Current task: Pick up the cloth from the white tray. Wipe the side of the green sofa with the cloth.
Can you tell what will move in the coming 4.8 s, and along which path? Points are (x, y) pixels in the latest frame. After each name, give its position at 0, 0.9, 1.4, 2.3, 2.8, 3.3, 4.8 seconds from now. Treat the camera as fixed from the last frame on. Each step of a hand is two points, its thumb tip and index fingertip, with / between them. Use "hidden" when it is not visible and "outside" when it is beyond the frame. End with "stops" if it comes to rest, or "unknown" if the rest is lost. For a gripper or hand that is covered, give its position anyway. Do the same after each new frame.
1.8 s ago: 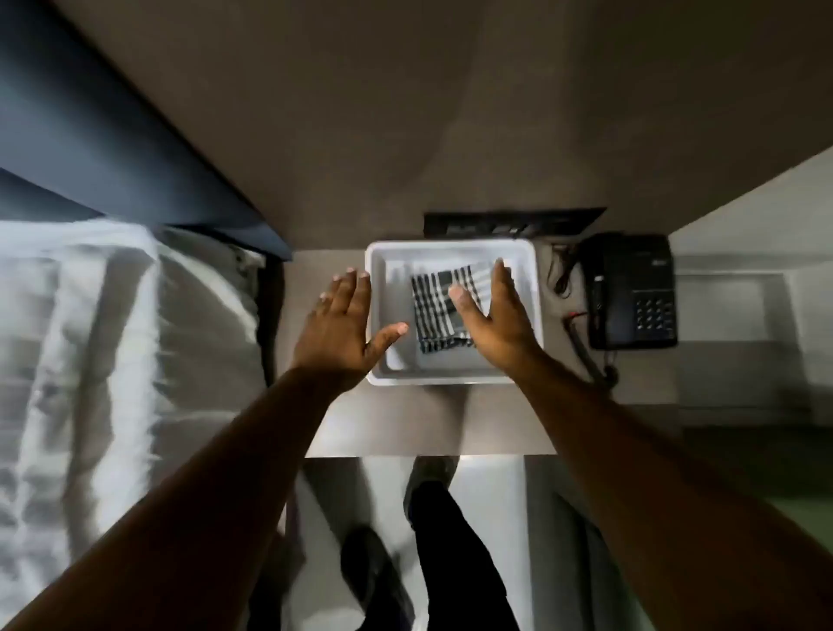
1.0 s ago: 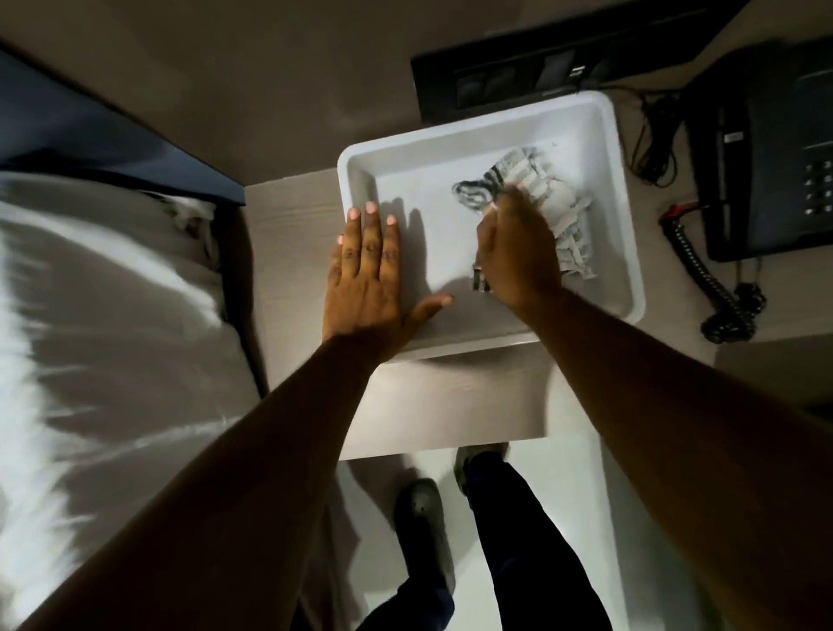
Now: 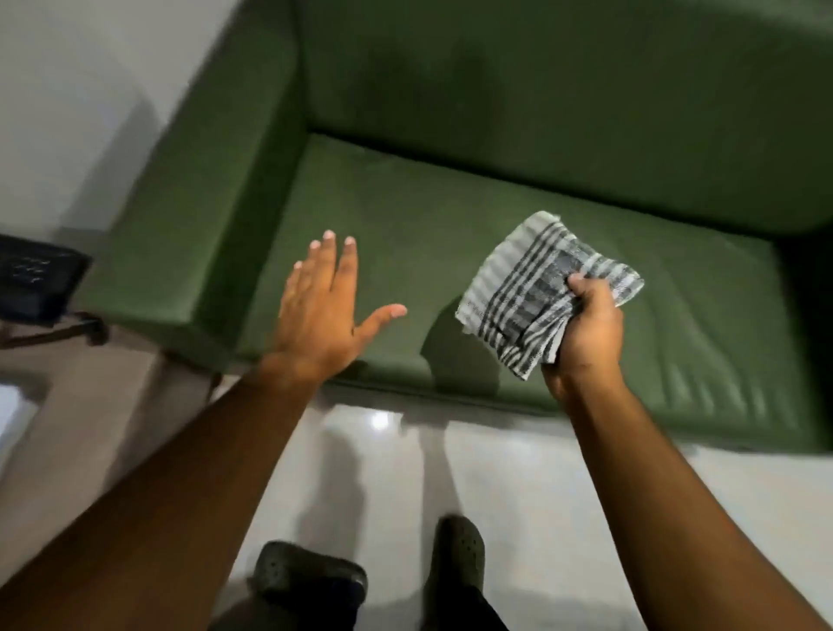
black and white checked cloth: (536, 291) (753, 525) (704, 454) (697, 449) (717, 447) (712, 453) (601, 429)
left hand: (401, 304)/(344, 240) (778, 454)/(796, 419) (768, 448)/(815, 423) (770, 451)/(817, 424) (768, 450)/(815, 424) (770, 451)/(816, 425) (679, 434)/(719, 414)
right hand: (568, 283)/(547, 274) (795, 526)/(761, 507) (706, 448)/(696, 444) (706, 448)/(699, 451) (716, 435)/(725, 445) (713, 440)/(717, 452) (601, 418)/(605, 431)

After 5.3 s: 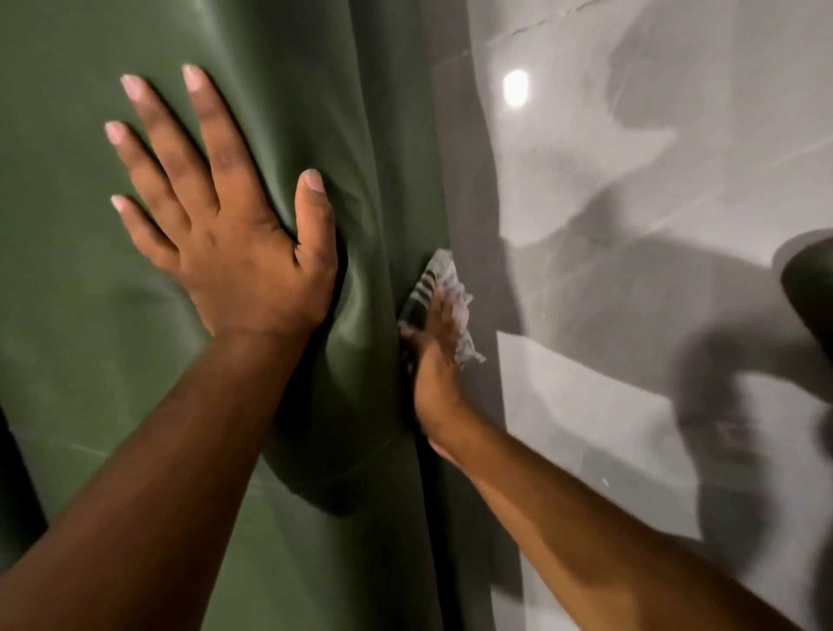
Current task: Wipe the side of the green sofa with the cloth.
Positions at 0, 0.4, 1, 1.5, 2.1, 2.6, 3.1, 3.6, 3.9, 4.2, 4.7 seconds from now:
black and white checked cloth: (440, 312) (462, 404) (459, 484) (449, 374) (441, 412) (417, 213) (391, 10) outside outside outside (432, 107)
left hand: (305, 162)/(180, 86) (301, 170)/(180, 97) (326, 470)/(239, 402) (317, 455)/(244, 390) (327, 412)/(228, 325) (316, 252)/(187, 144) (292, 3)/outside outside outside outside outside
right hand: (403, 324)/(443, 281) (444, 361)/(440, 352) (432, 479)/(459, 429) (435, 366)/(454, 330) (414, 453)/(426, 389) (388, 254)/(398, 200) (354, 21)/(367, 3) (352, 11)/outside outside outside (407, 97)/(423, 85)

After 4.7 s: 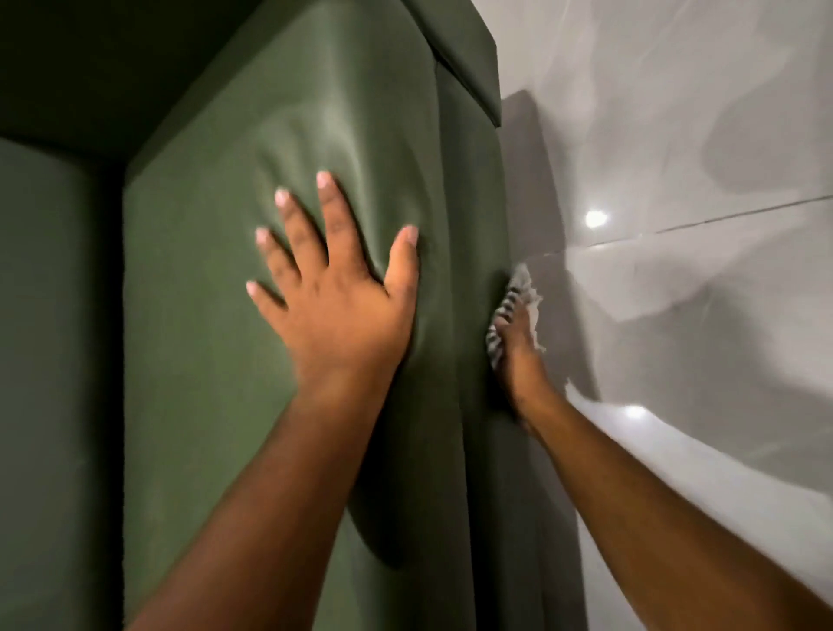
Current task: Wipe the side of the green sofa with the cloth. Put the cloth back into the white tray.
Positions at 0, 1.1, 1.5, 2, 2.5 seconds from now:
black and white checked cloth: (514, 319) outside hidden hidden hidden
left hand: (408, 231)/(323, 170) outside/(256, 599) unknown
right hand: (492, 314)/(506, 297) outside/(545, 630) unknown

